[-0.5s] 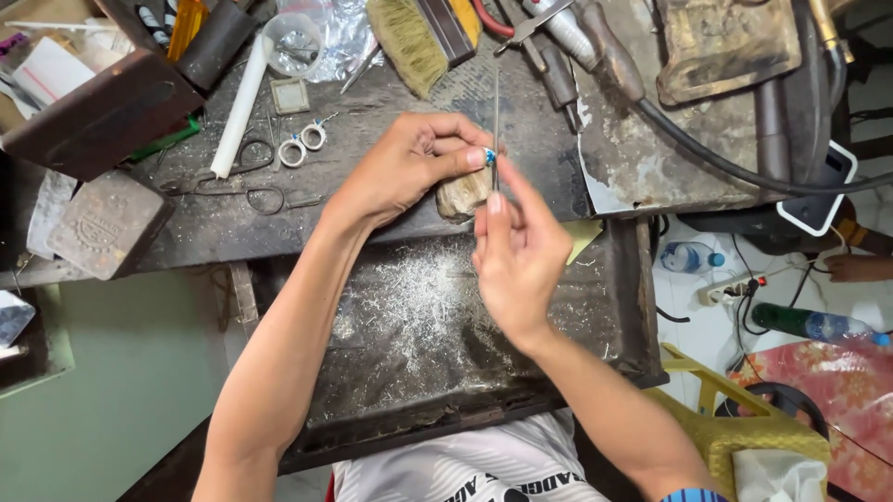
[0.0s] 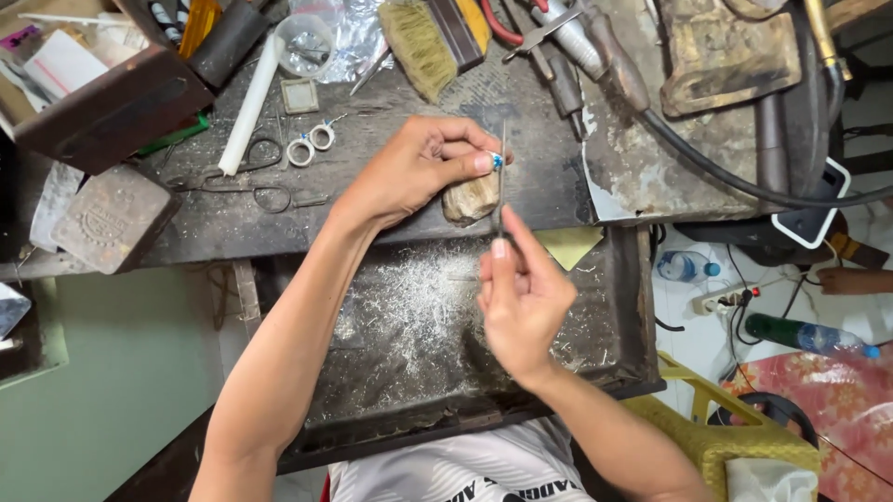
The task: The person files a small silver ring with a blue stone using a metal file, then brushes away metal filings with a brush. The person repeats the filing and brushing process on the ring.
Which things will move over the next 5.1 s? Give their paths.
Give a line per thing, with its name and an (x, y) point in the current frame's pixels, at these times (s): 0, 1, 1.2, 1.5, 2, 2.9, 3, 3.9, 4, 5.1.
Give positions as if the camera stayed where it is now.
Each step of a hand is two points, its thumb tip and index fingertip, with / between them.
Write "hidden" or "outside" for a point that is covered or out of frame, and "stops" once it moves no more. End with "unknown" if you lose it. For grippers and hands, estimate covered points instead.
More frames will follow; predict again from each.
thin metal file: (501, 204) (504, 180) (508, 173) (517, 204) (514, 183) (513, 171) (494, 152) (498, 144) (503, 185) (503, 151)
right hand: (500, 252)/(505, 210) (522, 222)/(514, 186) (523, 211)/(513, 181) (535, 242)/(524, 213) (536, 213)/(520, 190) (529, 191)/(509, 173) (518, 180)/(498, 160) (509, 201)/(503, 161) (511, 235)/(508, 194) (497, 209)/(505, 163)

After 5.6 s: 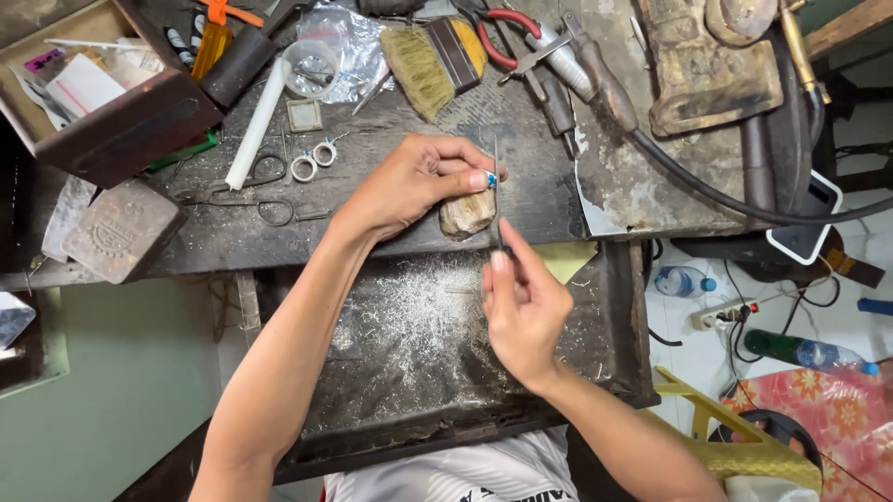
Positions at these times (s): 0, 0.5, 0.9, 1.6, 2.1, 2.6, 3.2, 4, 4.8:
thin metal file: (497, 218) (500, 203) (504, 202) (515, 205) (520, 200) (500, 182) (515, 200) (501, 205) (498, 176)
right hand: (498, 265)/(500, 225) (510, 246)/(504, 212) (517, 239)/(508, 210) (534, 237)/(519, 215) (538, 221)/(521, 205) (521, 195)/(499, 180) (534, 229)/(516, 208) (504, 253)/(503, 213) (485, 230)/(505, 184)

